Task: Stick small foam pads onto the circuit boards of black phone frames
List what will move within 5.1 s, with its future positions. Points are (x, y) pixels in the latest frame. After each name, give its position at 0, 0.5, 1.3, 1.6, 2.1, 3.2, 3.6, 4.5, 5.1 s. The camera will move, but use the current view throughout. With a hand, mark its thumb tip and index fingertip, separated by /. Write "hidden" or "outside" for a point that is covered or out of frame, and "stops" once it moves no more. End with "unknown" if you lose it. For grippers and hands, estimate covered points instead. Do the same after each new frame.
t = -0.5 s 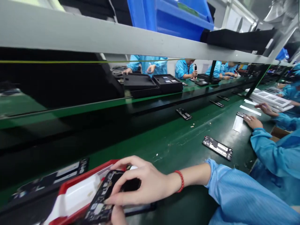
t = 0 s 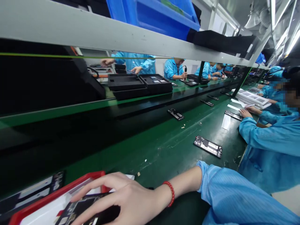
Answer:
black phone frame with circuit board: (96, 212) outside hidden hidden hidden hidden hidden outside outside
small white sheet of foam pads: (143, 208) (143, 208) (143, 208) hidden hidden hidden hidden (146, 220) (141, 222)
right hand: outside outside (64, 193)/(53, 204) outside outside unknown

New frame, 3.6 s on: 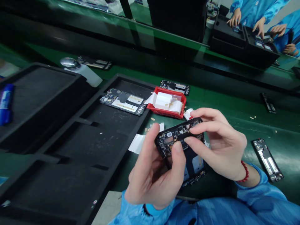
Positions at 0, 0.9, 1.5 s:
black phone frame with circuit board: (184, 152) (191, 161) (194, 165)
right hand: (186, 138)/(187, 138) (201, 143)/(195, 145) (202, 141)/(200, 143)

